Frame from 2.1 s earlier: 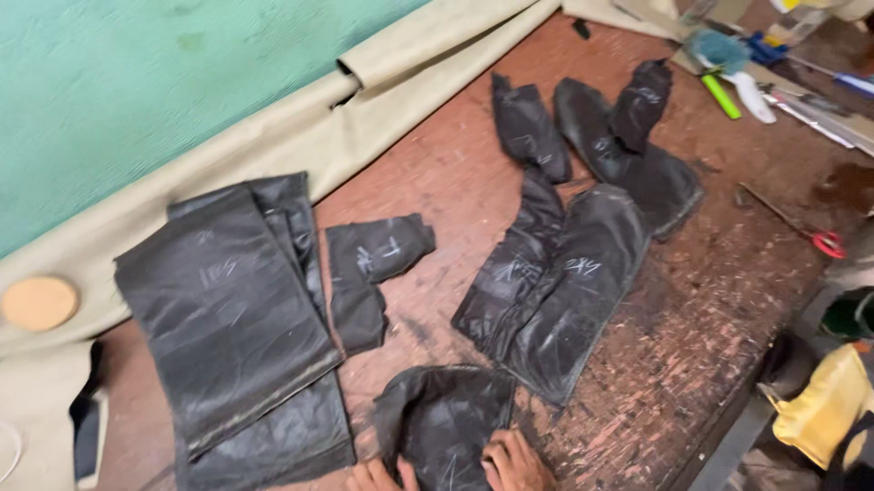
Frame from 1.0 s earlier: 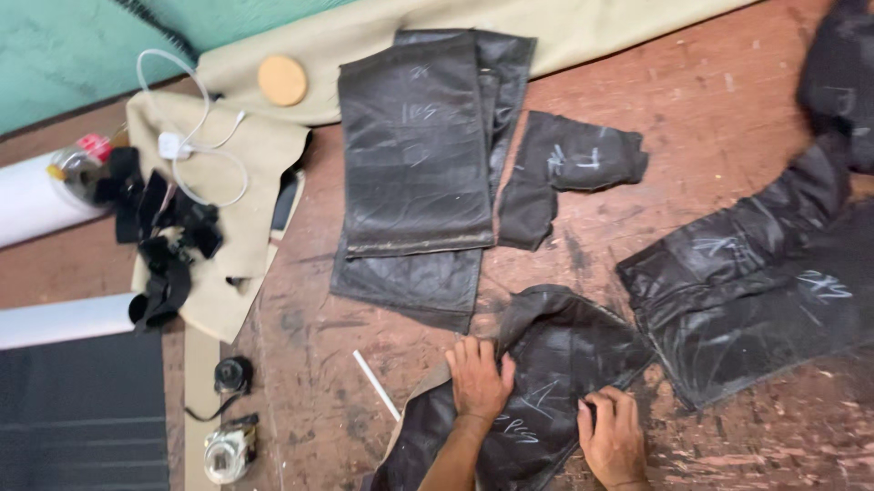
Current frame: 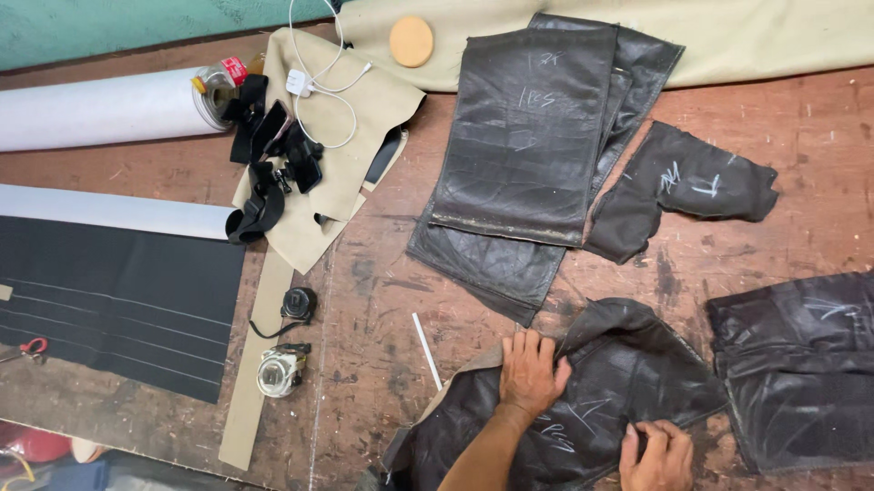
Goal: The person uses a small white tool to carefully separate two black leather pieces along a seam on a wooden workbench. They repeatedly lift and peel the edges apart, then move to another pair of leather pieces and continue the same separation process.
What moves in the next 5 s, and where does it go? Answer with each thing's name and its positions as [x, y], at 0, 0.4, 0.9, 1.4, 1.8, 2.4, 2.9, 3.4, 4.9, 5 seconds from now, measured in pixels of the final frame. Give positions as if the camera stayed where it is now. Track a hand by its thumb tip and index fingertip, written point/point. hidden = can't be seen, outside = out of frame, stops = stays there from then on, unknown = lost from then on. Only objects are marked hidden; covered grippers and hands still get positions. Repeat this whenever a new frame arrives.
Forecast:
black leather panel with a centre seam: [553, 416] [553, 416] [549, 410] [581, 401] [579, 415] [565, 407] [561, 406] [570, 405] [560, 396] [560, 394]
small razor blade: hidden hidden hidden [667, 385] [669, 352] [660, 355] [675, 332] [670, 337] [654, 329] [651, 330]
left hand: [566, 360]/[550, 347] [565, 356]/[549, 344] [572, 345]/[545, 328] [664, 312]/[651, 278] [663, 316]/[665, 299] [655, 314]/[652, 297] [643, 313]/[642, 300] [636, 337]/[650, 325] [642, 308]/[644, 302] [639, 309]/[643, 303]
right hand: [627, 416]/[641, 417] [628, 423]/[642, 417] [629, 424]/[642, 419] [659, 388]/[663, 372] [657, 338]/[665, 323] [655, 350]/[662, 334] [685, 321]/[682, 315] [670, 340]/[677, 330] [657, 327]/[659, 325] [654, 329]/[658, 327]

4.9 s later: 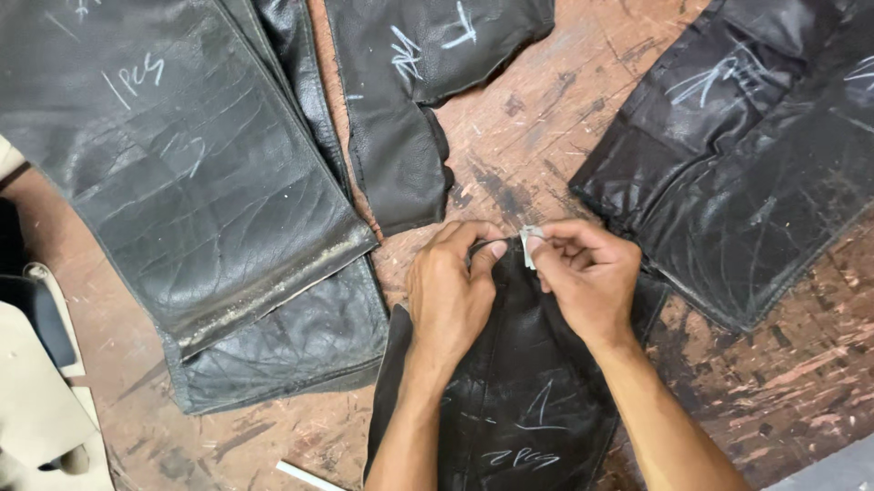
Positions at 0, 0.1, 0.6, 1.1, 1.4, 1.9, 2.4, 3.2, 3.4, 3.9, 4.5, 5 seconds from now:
small razor blade: [530, 245] [528, 248] [540, 252] [533, 255] [534, 256] [535, 255] [533, 261] [528, 265] [526, 270] [524, 276] [520, 274] hidden
left hand: [496, 244]/[494, 232] [494, 246]/[494, 234] [500, 247]/[499, 233] [500, 253]/[498, 242] [502, 252]/[498, 242] [502, 255]/[500, 242] [499, 257]/[497, 246] [495, 268]/[496, 251] [495, 270]/[496, 253] [495, 278]/[494, 262] [492, 290]/[488, 271] [490, 297]/[487, 279]
right hand: [531, 242]/[531, 237] [531, 245]/[532, 239] [537, 248]/[541, 237] [538, 250]/[540, 243] [538, 251]/[540, 243] [538, 251]/[541, 242] [537, 255]/[542, 245] [531, 256]/[534, 248] [530, 261]/[531, 252] [527, 267]/[528, 257] [524, 270]/[525, 259] [512, 272]/[512, 259]

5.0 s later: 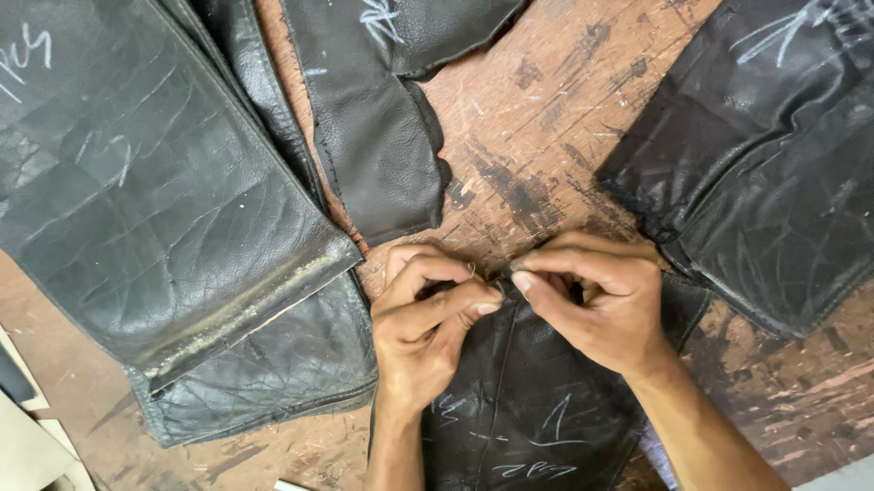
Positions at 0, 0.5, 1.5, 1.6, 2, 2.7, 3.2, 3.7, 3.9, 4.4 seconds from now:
black leather panel with a centre seam: [490, 441] [489, 440] [489, 441] [490, 441] [489, 440] [488, 433] [477, 456] [484, 480] [484, 480] [496, 438]
small razor blade: hidden hidden hidden hidden hidden [519, 268] [544, 247] [572, 224] [564, 228] [552, 241]
left hand: [498, 307]/[494, 289] [494, 312]/[495, 295] [496, 317]/[491, 299] [493, 314]/[489, 299] [482, 320]/[475, 304] [449, 297]/[450, 284] [484, 266]/[483, 231] [289, 230]/[269, 204] [347, 268]/[335, 260] [506, 255]/[490, 253]
right hand: [522, 273]/[523, 260] [524, 279]/[522, 266] [531, 280]/[528, 266] [527, 282]/[526, 267] [524, 283]/[521, 271] [531, 268]/[531, 257] [583, 222]/[582, 209] [581, 230]/[584, 214] [575, 234]/[577, 217] [563, 245]/[568, 234]

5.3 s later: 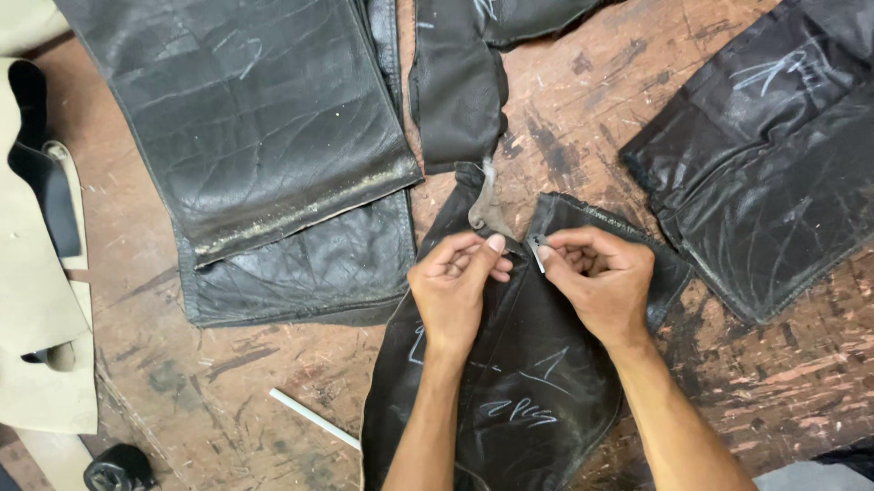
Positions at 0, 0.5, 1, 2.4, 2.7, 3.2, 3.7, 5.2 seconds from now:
black leather panel with a centre seam: [481, 374] [478, 375] [476, 375] [502, 386] [488, 383] [485, 380] [478, 376] [475, 372]
small razor blade: [537, 252] [534, 257] [536, 271] [590, 262] [553, 262] [533, 267] [533, 288] [518, 317]
left hand: [495, 242]/[492, 240] [492, 253]/[489, 250] [481, 254]/[478, 252] [540, 250]/[513, 251] [515, 249]/[504, 251] [511, 254]/[505, 257] [487, 260]/[483, 261] [439, 263]/[441, 267]
right hand: [542, 249]/[546, 240] [540, 257]/[545, 247] [541, 269]/[544, 262] [598, 266]/[601, 258] [555, 261]/[560, 256] [540, 268]/[544, 258] [536, 283]/[538, 274] [521, 314]/[525, 308]

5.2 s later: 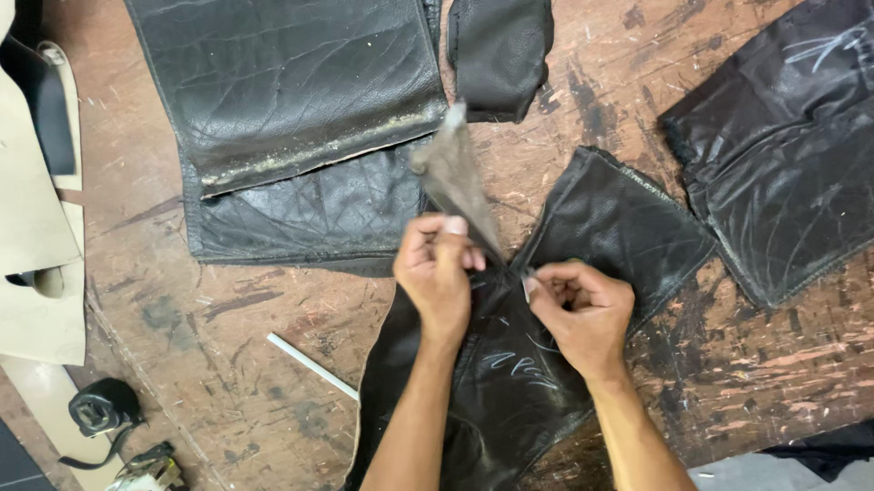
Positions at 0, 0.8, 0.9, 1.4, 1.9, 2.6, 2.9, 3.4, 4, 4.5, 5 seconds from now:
small razor blade: [527, 284] [521, 281] [519, 280] [512, 303] [508, 299] [506, 311] [503, 324] [504, 323] [522, 322] [535, 320] [499, 332]
left hand: [454, 221]/[455, 226] [496, 271]/[496, 271] [495, 271]/[496, 272] [476, 278]/[478, 278] [462, 285]/[464, 285] [451, 290]/[454, 296] [443, 295]/[446, 297] [405, 302]/[409, 303] [395, 303]/[399, 302] [480, 309]/[470, 307] [470, 320]/[471, 320]
right hand: [531, 281]/[536, 276] [525, 282]/[530, 275] [523, 282]/[528, 275] [515, 298]/[520, 294] [515, 300]/[519, 295] [510, 311]/[518, 305] [507, 321]/[514, 315] [505, 325]/[512, 320] [528, 325]/[533, 316] [543, 321]/[549, 313] [500, 332]/[505, 326]

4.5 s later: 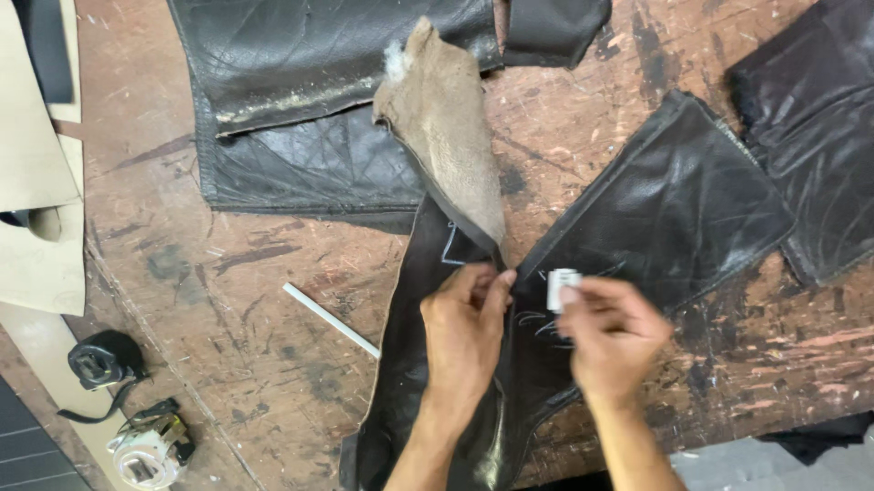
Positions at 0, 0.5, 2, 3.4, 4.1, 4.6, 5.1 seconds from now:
black leather panel with a centre seam: [519, 303] [512, 302] [493, 310] [477, 318] [469, 321] [517, 303] [517, 294]
small razor blade: [561, 289] [522, 300] [531, 307] [496, 331] [492, 336] [589, 293] [618, 267]
left hand: [507, 274]/[496, 273] [496, 286]/[496, 286] [427, 296]/[428, 298] [442, 320]/[438, 333] [419, 328]/[416, 336] [499, 299]/[487, 287] [404, 303]/[383, 290]
right hand: [571, 290]/[577, 282] [523, 300]/[529, 294] [537, 310]/[542, 300] [494, 331]/[500, 323] [496, 336]/[500, 329] [590, 294]/[601, 294] [624, 267]/[636, 266]

